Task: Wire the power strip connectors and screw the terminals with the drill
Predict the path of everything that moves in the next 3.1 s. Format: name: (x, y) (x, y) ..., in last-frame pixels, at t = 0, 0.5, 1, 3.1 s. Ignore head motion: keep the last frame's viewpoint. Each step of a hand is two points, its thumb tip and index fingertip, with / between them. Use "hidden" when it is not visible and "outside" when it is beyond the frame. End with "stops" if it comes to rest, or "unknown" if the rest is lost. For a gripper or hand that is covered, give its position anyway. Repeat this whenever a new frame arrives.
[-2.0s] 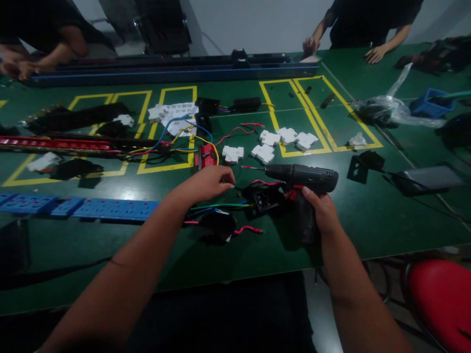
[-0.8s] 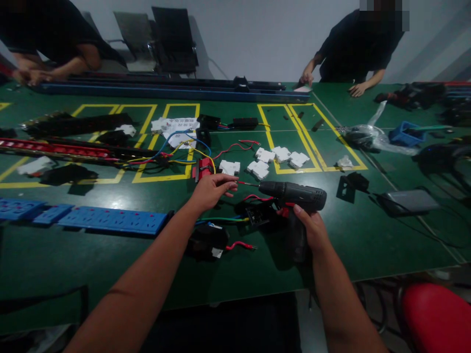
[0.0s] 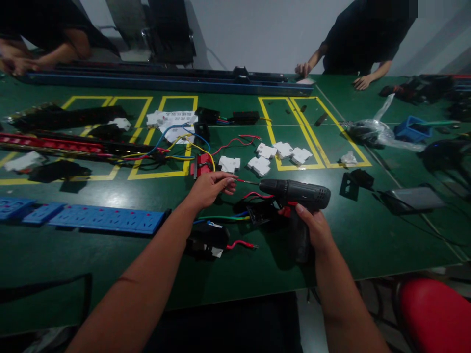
black cordless drill: (299, 198) (298, 198) (298, 198) (392, 228)
left hand: (235, 179)/(238, 178) (234, 177)/(236, 179) (234, 178)/(237, 178) (256, 231)/(253, 211)
right hand: (295, 204)/(289, 200) (295, 204)/(287, 200) (295, 205)/(287, 200) (375, 245)/(361, 225)

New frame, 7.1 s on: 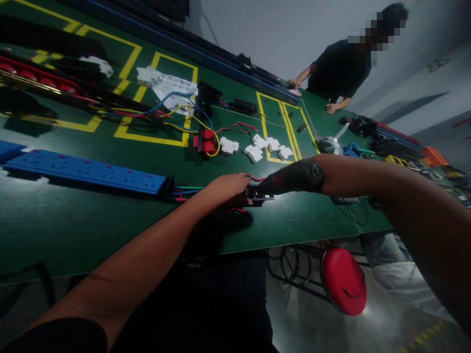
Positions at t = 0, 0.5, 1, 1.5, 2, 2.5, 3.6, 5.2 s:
black cordless drill: hidden hidden hidden (295, 211) (281, 201) (287, 206) stops
left hand: (249, 202)/(250, 187) (250, 203)/(249, 188) (251, 206)/(252, 189) (247, 207)/(244, 195) (240, 205)/(240, 203) (242, 205)/(241, 204) (239, 201)/(239, 202) (29, 101)/(39, 96)

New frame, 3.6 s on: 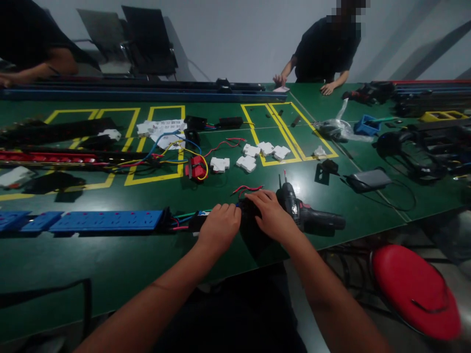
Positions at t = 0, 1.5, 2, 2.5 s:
black cordless drill: (298, 209) (298, 209) (306, 221) (322, 242)
black socket connector housing: (249, 208) (259, 204) stops
left hand: (234, 217)/(236, 218) (56, 181)/(63, 175) (57, 176)/(60, 178) (164, 242)/(162, 237)

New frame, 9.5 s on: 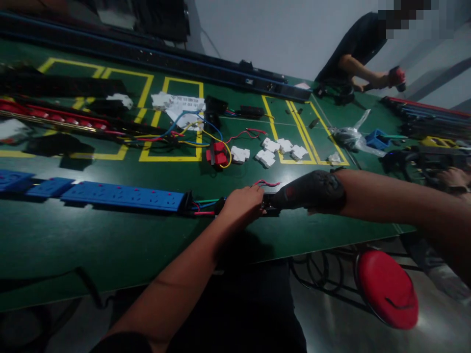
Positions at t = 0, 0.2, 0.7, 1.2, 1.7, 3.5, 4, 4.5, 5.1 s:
black cordless drill: hidden (307, 197) (308, 198) (383, 222) (335, 206) (324, 208) stops
blue power strip with wires: (81, 192) (81, 192) (81, 192) (81, 192) (64, 198) outside hidden hidden hidden
black socket connector housing: (270, 204) (268, 205) (274, 209) (277, 209) (277, 209) (73, 213) stops
red power strip with wires: (48, 116) (48, 116) (48, 116) (48, 116) (48, 116) (48, 116) (48, 116) outside outside
left hand: (263, 211)/(262, 198) (264, 213)/(262, 200) (265, 217)/(267, 201) (244, 184)/(248, 177) (185, 197)/(179, 193) outside (95, 137)/(95, 117) (91, 129)/(100, 117) (86, 145)/(94, 130)

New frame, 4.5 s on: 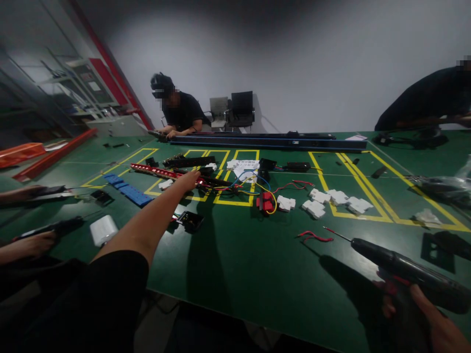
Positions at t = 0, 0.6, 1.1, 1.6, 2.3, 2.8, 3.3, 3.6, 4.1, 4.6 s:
black cordless drill: (408, 280) (406, 284) (408, 284) (407, 284) (408, 285) (400, 284) (383, 285) (387, 293) (385, 288) (385, 288)
red power strip with wires: (169, 175) (166, 178) (167, 189) (167, 180) (178, 167) (196, 158) (171, 172) (171, 181) (176, 200) (176, 203)
red connector block with yellow wire: (266, 202) (266, 202) (266, 202) (273, 220) (281, 234) (275, 225) (282, 230) (290, 235) (289, 244) (289, 244)
left hand: (196, 183)/(201, 177) (192, 192)/(198, 184) (199, 204)/(205, 200) (204, 186)/(198, 178) (206, 172)/(190, 155) (219, 157)/(212, 141) (215, 167)/(215, 153) (214, 186)/(215, 174) (227, 224)/(228, 222) (227, 228)/(234, 217)
right hand: (408, 280)/(391, 287) (404, 283)/(384, 285) (405, 283)/(383, 284) (404, 283)/(379, 280) (409, 286)/(381, 282) (401, 283)/(376, 285) (388, 281)/(385, 307) (397, 271)/(400, 287) (293, 228)/(302, 217) (312, 243)/(321, 220)

